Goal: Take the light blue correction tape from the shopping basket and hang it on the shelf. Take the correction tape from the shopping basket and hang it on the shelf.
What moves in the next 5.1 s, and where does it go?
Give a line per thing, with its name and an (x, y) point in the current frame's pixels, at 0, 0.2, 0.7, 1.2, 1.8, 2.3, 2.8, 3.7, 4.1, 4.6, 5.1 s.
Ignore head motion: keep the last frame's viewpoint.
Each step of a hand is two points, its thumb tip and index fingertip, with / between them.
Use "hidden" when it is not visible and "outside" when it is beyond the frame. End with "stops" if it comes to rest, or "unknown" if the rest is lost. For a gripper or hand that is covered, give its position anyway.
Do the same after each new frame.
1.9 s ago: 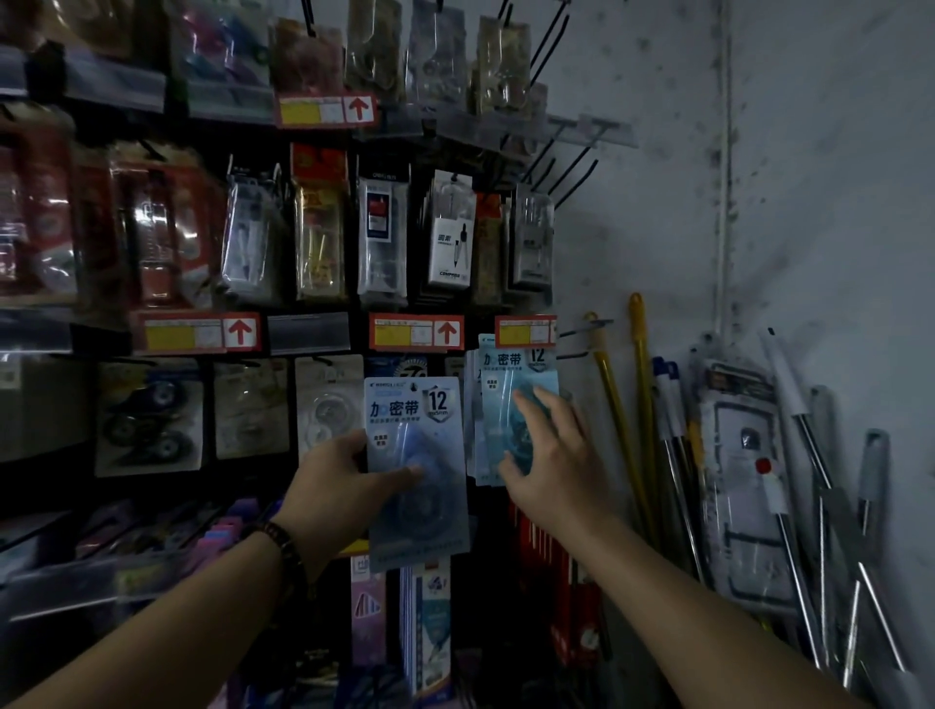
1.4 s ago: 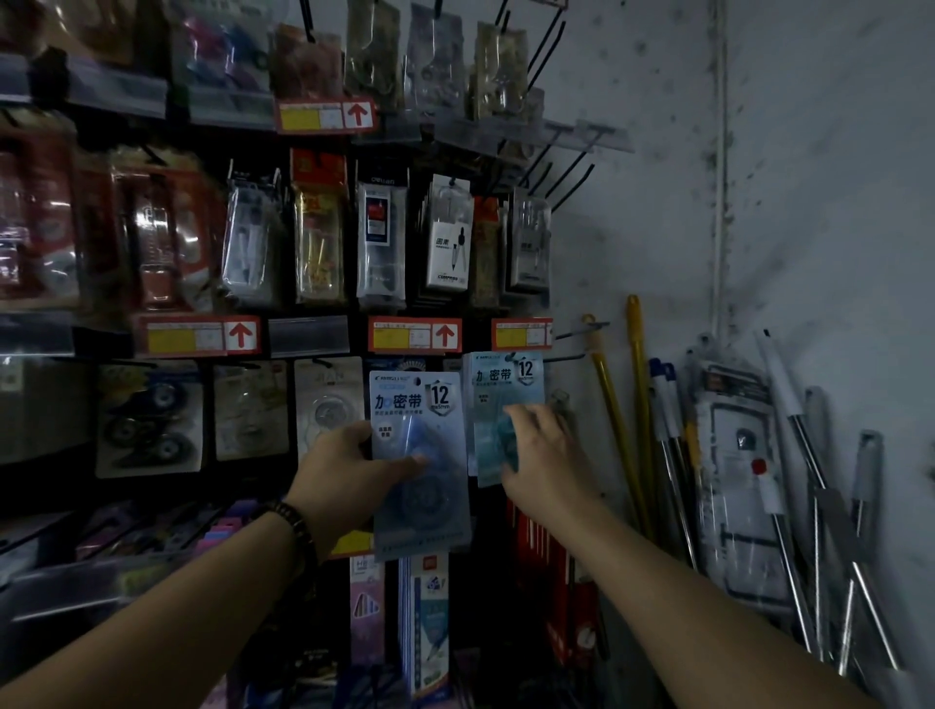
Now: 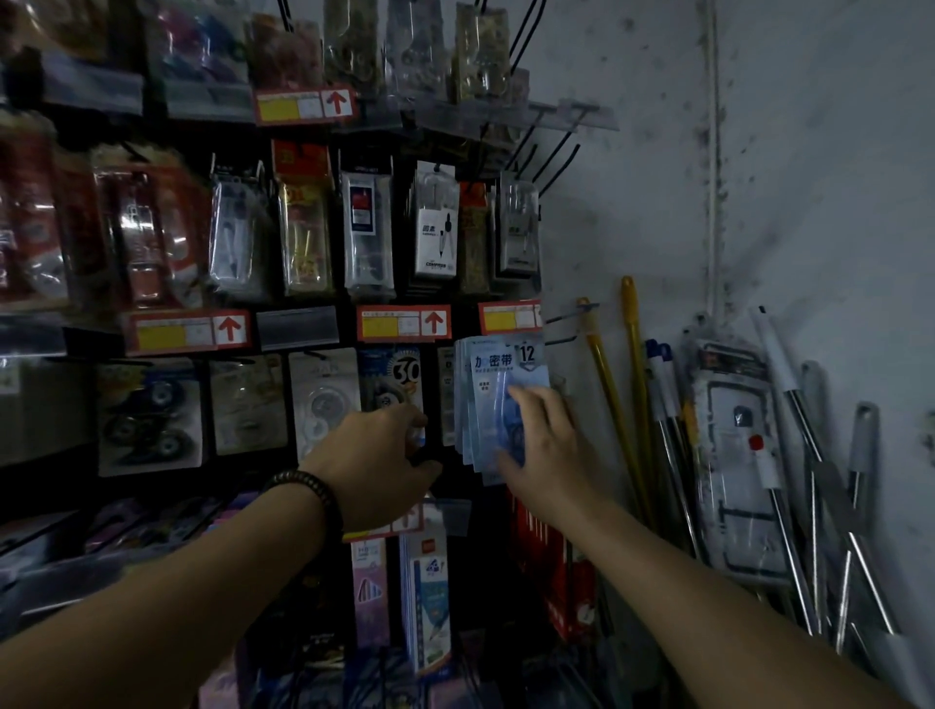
left hand: (441, 454)/(427, 406) (446, 457)/(432, 411) (416, 511)/(403, 487) outside outside outside outside outside outside outside outside
right hand: (494, 449)/(513, 385) (494, 434)/(511, 371) (484, 481)/(496, 439) outside outside outside outside outside outside outside outside

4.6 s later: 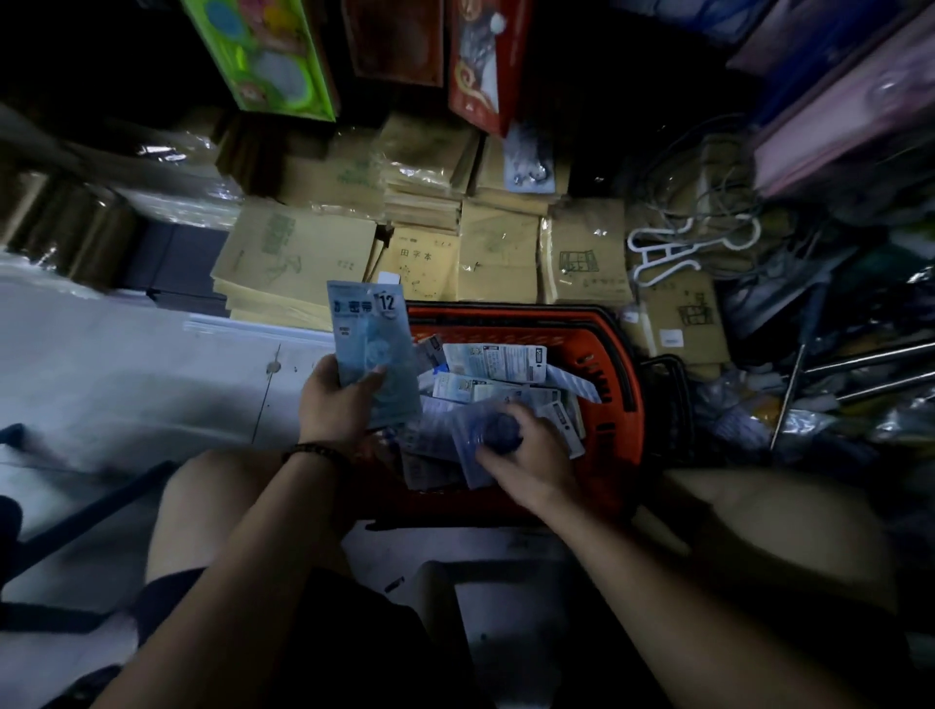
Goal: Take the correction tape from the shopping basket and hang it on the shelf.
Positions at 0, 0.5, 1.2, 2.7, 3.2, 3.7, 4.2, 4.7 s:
teal correction tape pack: (375, 354) (498, 349) hidden hidden hidden hidden hidden hidden
blue correction tape pack: (488, 437) (581, 400) hidden hidden hidden hidden hidden hidden
left hand: (386, 369)/(369, 364) (520, 391)/(508, 369) unknown
right hand: (475, 453)/(492, 413) (574, 479)/(571, 368) unknown

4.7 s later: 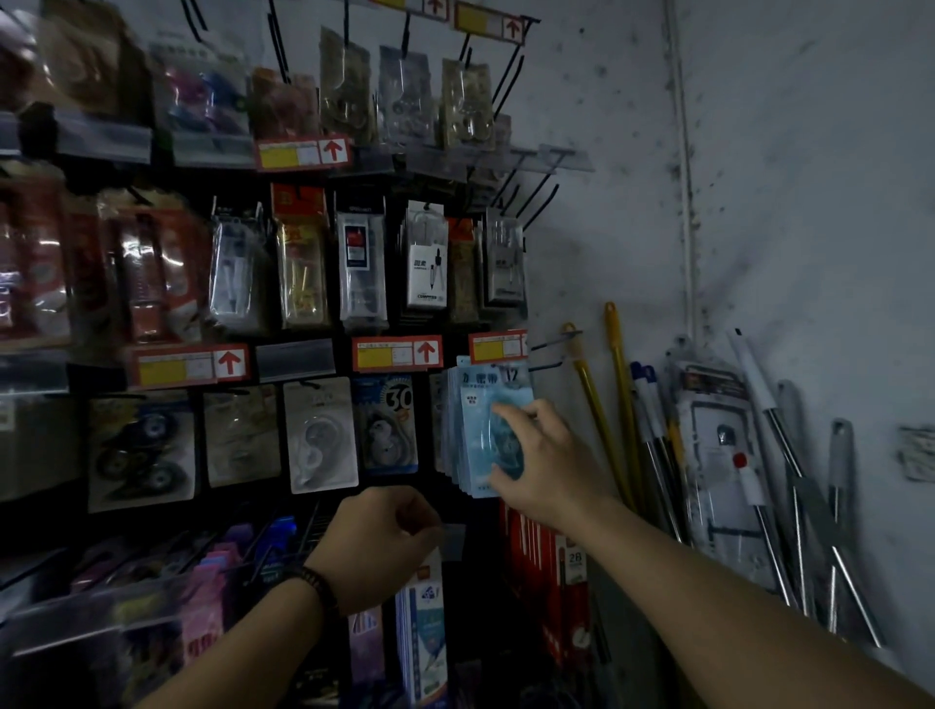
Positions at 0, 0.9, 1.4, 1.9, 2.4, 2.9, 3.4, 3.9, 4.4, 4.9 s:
left hand: (435, 526)/(434, 533) outside outside unknown
right hand: (489, 465)/(501, 399) outside/(412, 674) outside unknown

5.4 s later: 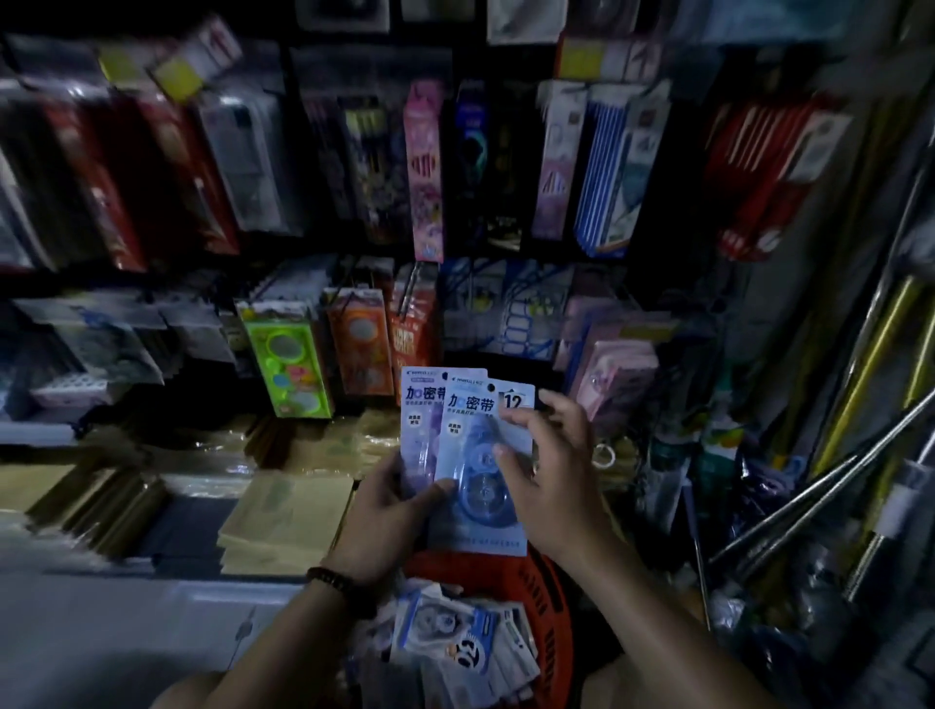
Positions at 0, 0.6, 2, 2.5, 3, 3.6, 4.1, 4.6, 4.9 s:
purple correction tape pack: (424, 439) (529, 212) outside outside outside outside outside outside hidden
light blue correction tape pack: (485, 465) (625, 216) outside outside outside hidden hidden hidden hidden
left hand: (448, 488)/(442, 458) (557, 244)/(553, 218) outside outside outside outside (704, 55)/(697, 64) (511, 339)/(502, 333) (416, 496)/(418, 499)
right hand: (500, 445)/(502, 421) (600, 285)/(630, 189) outside outside (773, 1)/outside outside (791, 41)/outside (556, 286)/(566, 249) (464, 472)/(469, 446)

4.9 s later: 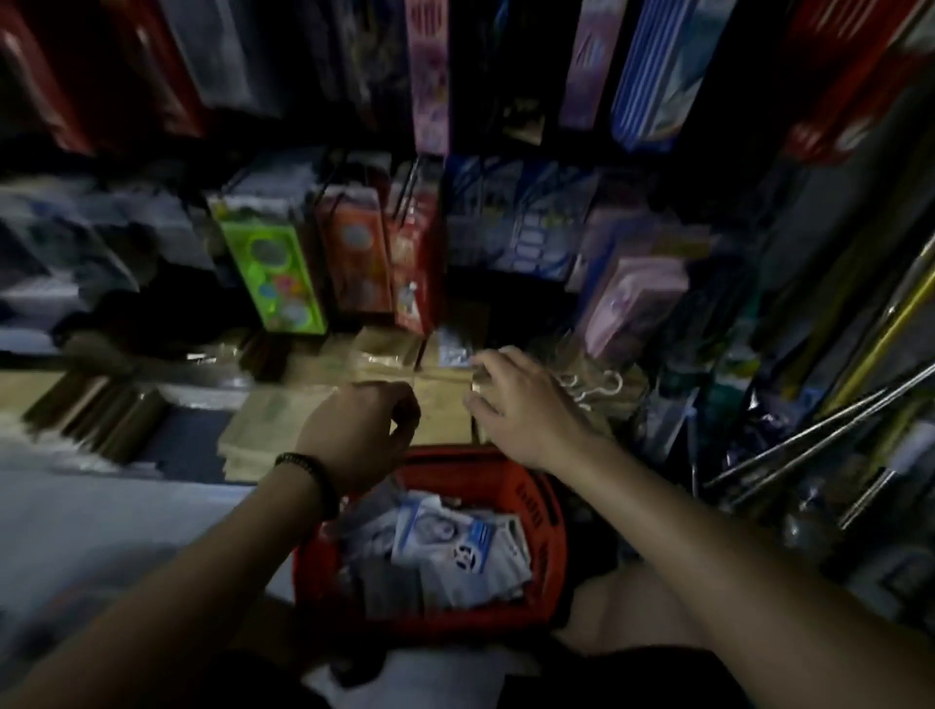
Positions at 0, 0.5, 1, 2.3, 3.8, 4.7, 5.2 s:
blue and white 30 correction tape pack: (443, 537) (443, 537) (432, 525) (386, 516) (392, 452) (432, 83) outside
blue and white 30 correction tape pack: hidden hidden hidden (460, 521) (449, 459) (552, 79) outside
left hand: (416, 417)/(417, 420) (388, 520)/(388, 523) (405, 535)/(403, 540) (394, 538)/(375, 535) (399, 471)/(408, 464) (486, 157)/(468, 107) outside
right hand: (468, 394)/(474, 366) (447, 566)/(456, 546) (445, 547)/(458, 524) (464, 539)/(467, 515) (481, 492)/(470, 478) (503, 188)/(580, 25) outside

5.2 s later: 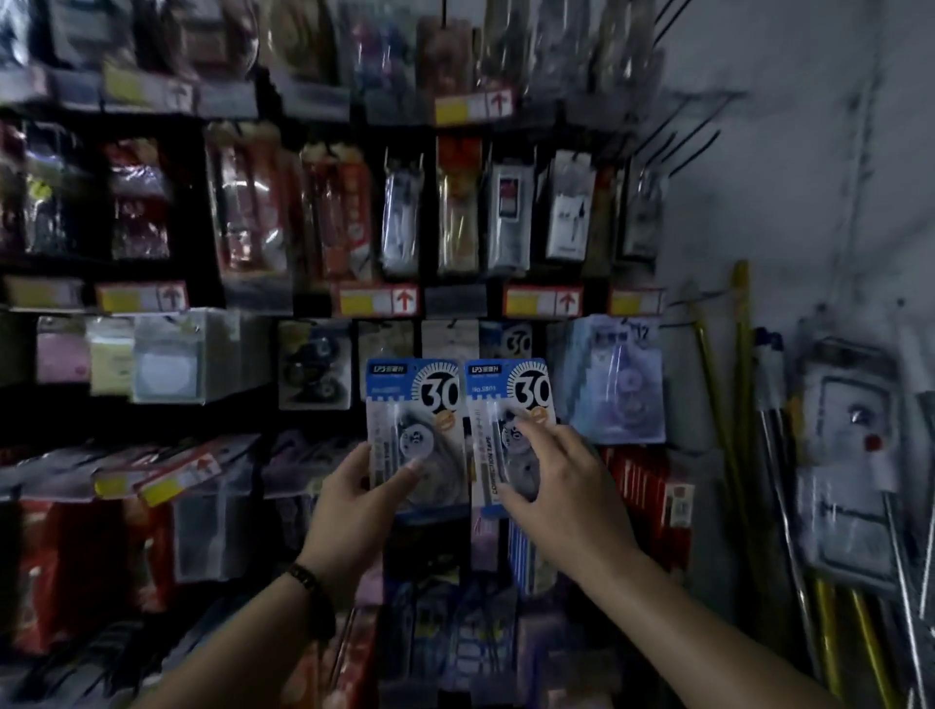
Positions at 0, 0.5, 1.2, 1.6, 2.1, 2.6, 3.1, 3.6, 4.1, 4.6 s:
blue and white 30 correction tape pack: (416, 437) (425, 401) (427, 400) (427, 396) (459, 385) (529, 387) (525, 380) (515, 378) (516, 384) hidden
blue and white 30 correction tape pack: (510, 433) (536, 380) (527, 381) (522, 379) (489, 357) (489, 357) (489, 357) hidden hidden hidden
left hand: (420, 462)/(416, 442) (426, 430)/(424, 418) (431, 422)/(428, 410) (433, 413)/(425, 402) (459, 407)/(458, 398) (450, 441)/(442, 429) (441, 445)/(436, 440) (436, 468)/(435, 466) (374, 607)/(374, 609) outside
right hand: (500, 479)/(523, 411) (521, 421)/(541, 368) (514, 401)/(530, 353) (516, 414)/(526, 366) (455, 453)/(472, 375) (518, 431)/(540, 377) (513, 411)/(537, 361) (507, 411)/(523, 360) (486, 513)/(492, 494) outside

